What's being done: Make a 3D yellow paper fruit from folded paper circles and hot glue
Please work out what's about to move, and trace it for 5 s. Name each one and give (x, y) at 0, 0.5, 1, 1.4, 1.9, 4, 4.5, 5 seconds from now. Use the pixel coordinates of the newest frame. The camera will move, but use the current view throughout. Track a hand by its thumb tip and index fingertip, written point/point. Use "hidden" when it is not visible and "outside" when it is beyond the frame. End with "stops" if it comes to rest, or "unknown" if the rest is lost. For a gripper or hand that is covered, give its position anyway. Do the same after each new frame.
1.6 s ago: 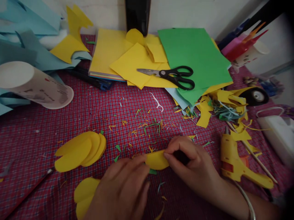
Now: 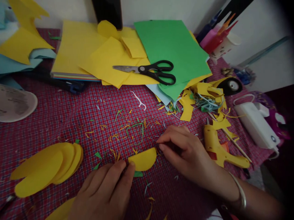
yellow hot glue gun: (219, 151) (219, 151) (219, 151) (219, 151) (219, 151) (219, 151) (219, 150) (208, 158)
folded yellow paper semicircle: (143, 159) (142, 162) (142, 164) (139, 165) (138, 164) (142, 161) stops
creased yellow paper circles: (62, 210) (62, 210) (62, 210) (62, 210) (62, 210) hidden (166, 211) (158, 196)
left hand: (119, 186)/(131, 167) (126, 184)/(132, 171) (129, 181)/(133, 169) (123, 191)/(131, 175) (61, 214)/(79, 190) unknown
right hand: (161, 144)/(159, 148) (152, 164)/(145, 154) (154, 166)/(144, 155) (156, 173)/(140, 167) (149, 170)/(136, 163) (186, 196)/(170, 177) (223, 160)/(221, 141) unknown

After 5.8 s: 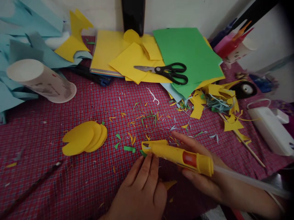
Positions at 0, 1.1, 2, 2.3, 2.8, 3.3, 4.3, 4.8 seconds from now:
yellow hot glue gun: (186, 160) (193, 163) (213, 165) (214, 170) (215, 173) (215, 172) (192, 167) (189, 163)
right hand: (183, 170)/(176, 135) (189, 174)/(181, 138) (205, 176)/(201, 141) (206, 182)/(200, 145) (207, 183)/(200, 147) (207, 183)/(198, 148) (188, 179)/(176, 146) (184, 174)/(175, 141)

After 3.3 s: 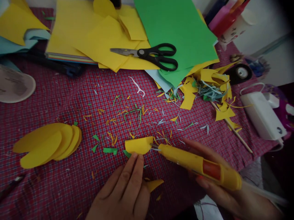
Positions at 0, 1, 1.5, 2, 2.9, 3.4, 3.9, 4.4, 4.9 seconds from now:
yellow hot glue gun: (204, 167) (179, 166) (176, 161) (199, 159) (194, 158) (232, 170) (225, 135) (224, 149) (232, 155)
creased yellow paper circles: (154, 185) (154, 187) (154, 187) (154, 186) (154, 185) (154, 184) (130, 169) (140, 181) outside
left hand: (143, 192)/(144, 183) (145, 192)/(143, 188) (145, 192)/(142, 189) (143, 190)/(142, 189) (142, 190)/(142, 189) (140, 192)/(141, 190) (144, 185)/(138, 174) (148, 202)/(144, 191) outside
right hand: (195, 178)/(186, 143) (175, 177)/(161, 144) (171, 172)/(160, 139) (190, 172)/(183, 139) (185, 171)/(178, 138) (210, 176)/(213, 136) (246, 140)/(223, 122) (238, 158)/(225, 142) outside/(146, 214)

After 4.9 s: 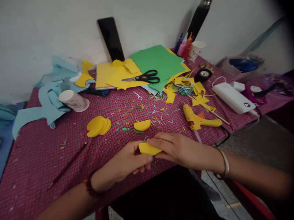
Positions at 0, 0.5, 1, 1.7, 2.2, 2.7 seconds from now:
creased yellow paper circles: (149, 149) (151, 146) (151, 143) (157, 147) stops
left hand: (153, 159)/(153, 156) (152, 157)/(153, 159) (149, 143)/(149, 152) (153, 153)/(148, 154) (151, 150)/(147, 151) (151, 152)/(149, 145)
right hand: (156, 156)/(146, 145) (156, 149)/(156, 154) (161, 147)/(153, 147) (160, 145)/(159, 145) (160, 143)/(163, 144) (157, 148)/(161, 146)

